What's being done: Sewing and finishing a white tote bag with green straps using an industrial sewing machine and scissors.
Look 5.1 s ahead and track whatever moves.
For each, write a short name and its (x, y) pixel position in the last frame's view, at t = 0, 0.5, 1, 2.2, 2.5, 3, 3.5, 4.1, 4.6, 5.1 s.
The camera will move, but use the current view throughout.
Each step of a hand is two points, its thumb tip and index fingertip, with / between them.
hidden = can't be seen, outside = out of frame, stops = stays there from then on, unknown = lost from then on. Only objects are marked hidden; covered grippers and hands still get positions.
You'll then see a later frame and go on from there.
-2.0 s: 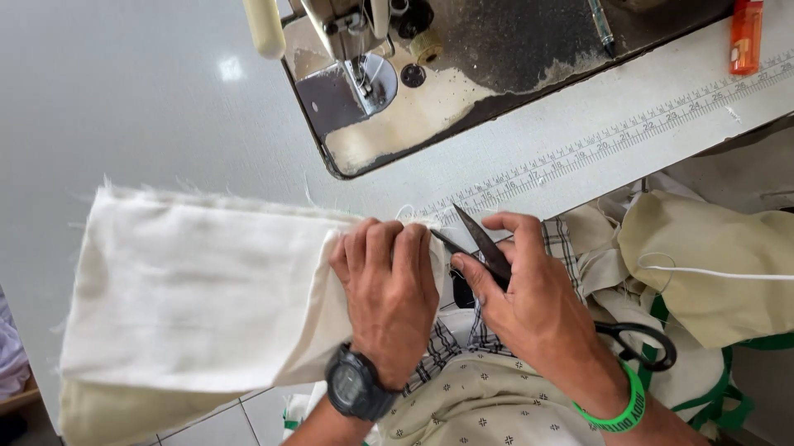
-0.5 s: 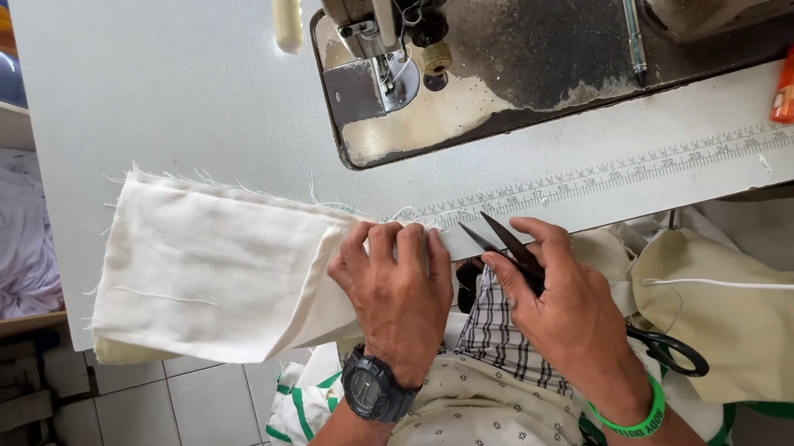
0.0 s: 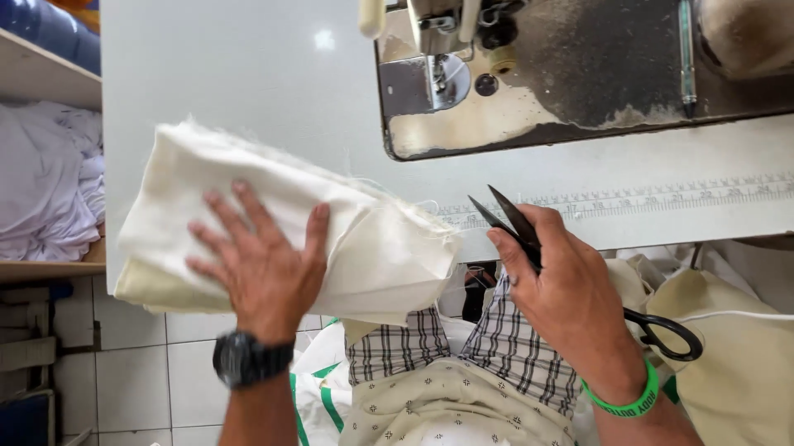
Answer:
black tailor's scissors: (564, 279) (575, 295) (575, 305) (537, 299) (503, 304) (489, 314) (374, 318) (356, 294) (325, 299) (324, 306)
white tote bag panel with green straps and cream lining: (261, 242) (156, 227) (125, 157) (209, 120) (222, 96) (171, 145) (160, 187) (148, 173) (126, 182) (128, 185)
white fabric strip: (285, 223) (251, 196) (269, 198) (304, 173) (309, 144) (237, 195) (289, 203) (271, 196) (243, 203) (248, 202)
left hand: (317, 203)/(236, 175) (225, 183)/(161, 175) (197, 187)/(202, 127) (194, 220)/(165, 192) (170, 168)/(164, 170) (179, 270)/(170, 283) (285, 270)/(271, 287) (252, 300)/(252, 285) (246, 320)/(228, 315) (234, 313)/(242, 321)
right hand: (496, 242)/(516, 218) (519, 261)/(539, 234) (521, 269)/(528, 242) (484, 264)/(494, 240) (446, 281)/(454, 252) (431, 294)/(438, 261) (313, 326)/(346, 283) (296, 285)/(298, 273) (271, 313)/(262, 295) (274, 319)/(273, 314)

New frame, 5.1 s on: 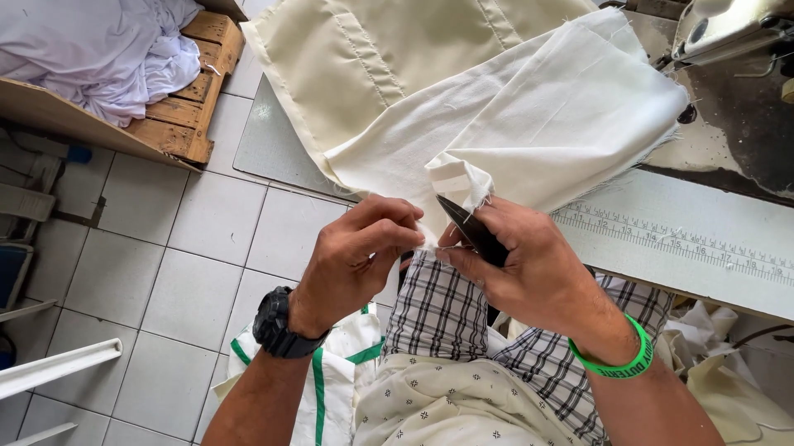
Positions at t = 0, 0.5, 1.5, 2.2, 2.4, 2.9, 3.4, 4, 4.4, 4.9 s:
black tailor's scissors: (511, 260) (515, 267) (512, 274) (487, 260) (484, 261) (535, 335) (617, 355) (696, 374) (687, 338) (651, 310)
white tote bag panel with green straps and cream lining: (422, 62) (421, 63) (419, 67) (419, 79) (416, 80) (460, 42) (510, 39) (470, 38) (492, 61) (506, 44)
white fabric strip: (521, 128) (522, 128) (519, 130) (513, 140) (511, 141) (546, 135) (566, 136) (421, 148) (425, 124) (443, 124)
left hand: (406, 235)/(418, 246) (407, 251)/(413, 243) (393, 263)/(392, 255) (409, 279)/(376, 261) (391, 277)/(373, 246) (415, 149)/(438, 113) (555, 267)/(564, 216) (459, 175)/(463, 111) (461, 189)/(578, 183) (468, 229)/(475, 262)
right hand: (445, 256)/(448, 251) (447, 256)/(442, 240) (446, 263)/(447, 249) (430, 248)/(427, 233) (426, 253)/(422, 240) (458, 336)/(444, 304) outside/(656, 429) (708, 317)/(643, 325) (626, 286)/(608, 298) (600, 268)/(595, 291)

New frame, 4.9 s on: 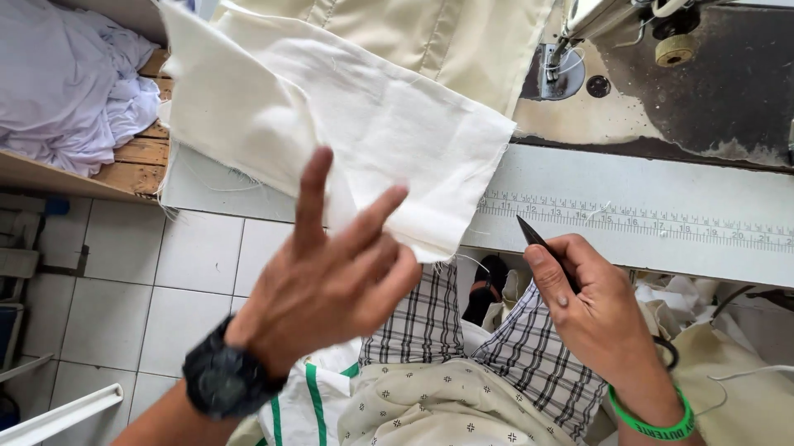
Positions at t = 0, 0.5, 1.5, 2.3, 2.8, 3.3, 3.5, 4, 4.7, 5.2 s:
black tailor's scissors: (587, 291) (487, 285) (482, 294) (467, 292) (448, 301) (418, 324) (393, 328) (656, 175) (659, 184) (659, 184)
white tote bag panel with green straps and cream lining: (385, 50) (406, 68) (405, 71) (399, 72) (398, 74) (388, 102) (397, 107) (380, 124) (271, 390) (429, 321)
white fabric strip: (341, 136) (342, 151) (338, 150) (327, 150) (324, 153) (295, 175) (280, 183) (235, 174) (429, 346) (488, 399)
left hand: (387, 236)/(397, 268) (364, 292)/(407, 282) (438, 297)/(409, 273) (396, 278)/(392, 262) (378, 257)/(378, 256) (355, 310)/(333, 289) (330, 308)/(294, 282) (222, 305)/(212, 302) (433, 378)/(422, 373) (460, 370)/(460, 352)
right hand: (532, 255)/(535, 278) (438, 265)/(441, 277) (438, 272)/(438, 275) (417, 276)/(419, 279) (406, 275)/(410, 282) (369, 306)/(378, 321) (352, 334)/(375, 333) (583, 159)/(585, 122) outside/(506, 338) (457, 398)/(490, 370)

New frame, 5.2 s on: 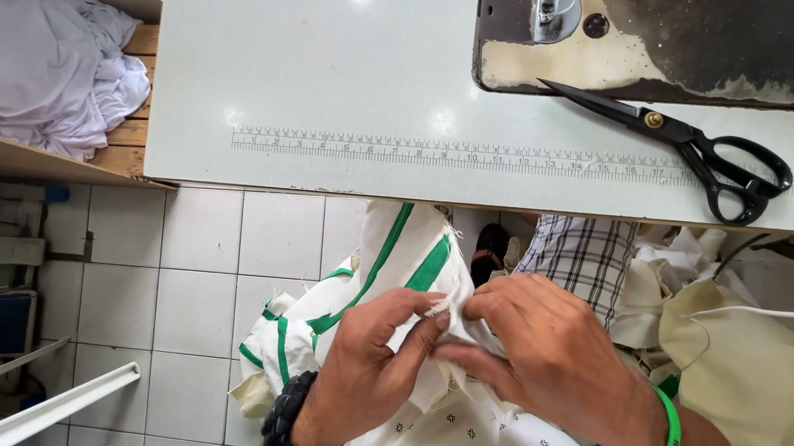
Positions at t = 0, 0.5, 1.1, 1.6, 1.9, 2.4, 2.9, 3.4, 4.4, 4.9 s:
white tote bag panel with green straps and cream lining: (403, 266) (395, 278) (413, 291) (422, 281) (413, 291) (406, 298) (367, 299) (368, 269) (388, 270) (332, 245)
white fabric strip: (465, 341) (485, 370) (531, 357) (540, 316) (497, 331) (499, 349) (530, 307) (574, 312) (548, 349) (534, 301)
left hand: (442, 320)/(443, 302) (461, 341)/(458, 338) (345, 276)/(344, 293) (342, 273)/(347, 286) (347, 283)/(349, 289) (479, 315)/(447, 313) (383, 294)/(341, 304) (458, 294)/(437, 273) (362, 247)/(360, 247) unknown
right hand: (440, 346)/(473, 318) (473, 352)/(505, 362) (576, 306)/(574, 329) (615, 282)/(601, 231) (476, 303)/(496, 300) (482, 305)/(496, 324) (550, 300)/(556, 257) (471, 277)/(465, 271) (558, 322)/(565, 323) (525, 278)/(538, 250)

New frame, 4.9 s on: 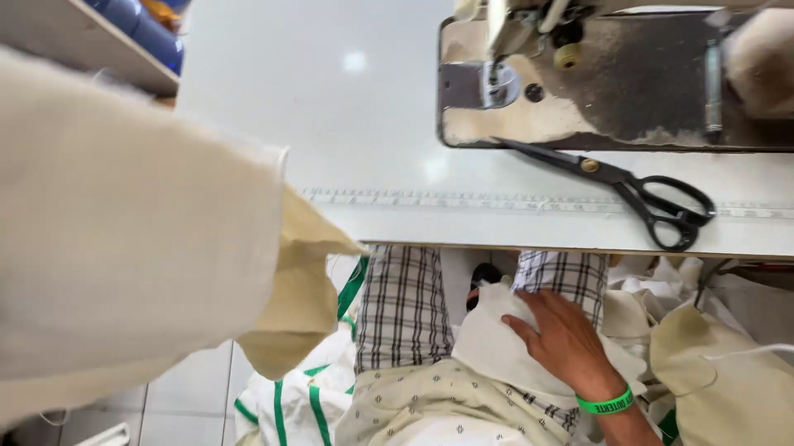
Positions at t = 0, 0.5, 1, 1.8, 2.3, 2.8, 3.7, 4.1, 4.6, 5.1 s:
black tailor's scissors: (591, 166) (591, 166) (591, 166) (591, 166) (591, 166) (604, 168) (626, 172) (646, 149) stops
white tote bag panel with green straps and cream lining: (318, 285) (259, 253) (233, 191) (203, 124) (160, 109) (78, 30) (298, 150) (328, 130) (332, 135) (336, 126)
white fabric strip: (521, 341) (540, 342) stops
right hand: (510, 318)/(521, 291) (425, 354)/(438, 222) (404, 231)/(419, 117) outside/(353, 14) outside/(376, 1) outside (601, 172)/(590, 143) (487, 215)/(496, 181) (476, 227)/(491, 205) (586, 173)/(593, 151)

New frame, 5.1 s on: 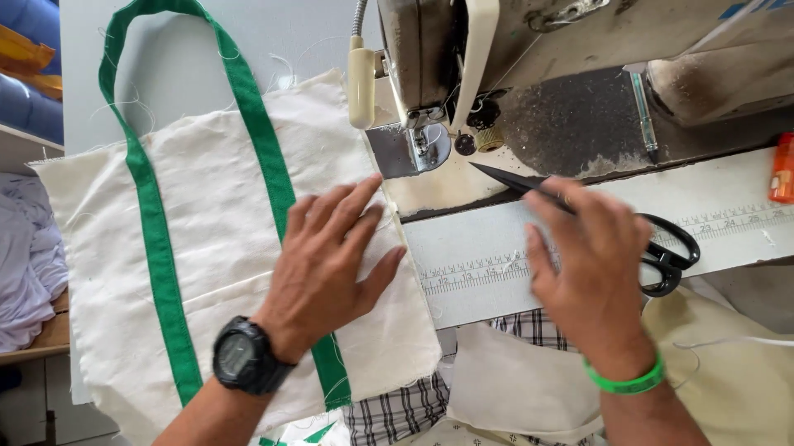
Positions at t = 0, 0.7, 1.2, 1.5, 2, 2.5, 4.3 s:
black tailor's scissors: (577, 203) (621, 185) stops
white tote bag panel with green straps and cream lining: (236, 254) (239, 248) (239, 248) (239, 248) (252, 244) (274, 180) (277, 190)
left hand: (404, 254)/(387, 212) (469, 257)/(454, 249) (399, 161)/(391, 159) (370, 179)/(375, 166) (405, 239)/(399, 203) (422, 179)/(411, 147) (438, 204)/(417, 154)
right hand: (523, 231)/(524, 207) (582, 190)/(586, 182) (578, 192)/(583, 187) (571, 200)/(575, 196) (421, 298)/(430, 266) (433, 237)/(439, 205) (751, 172)/(745, 164)

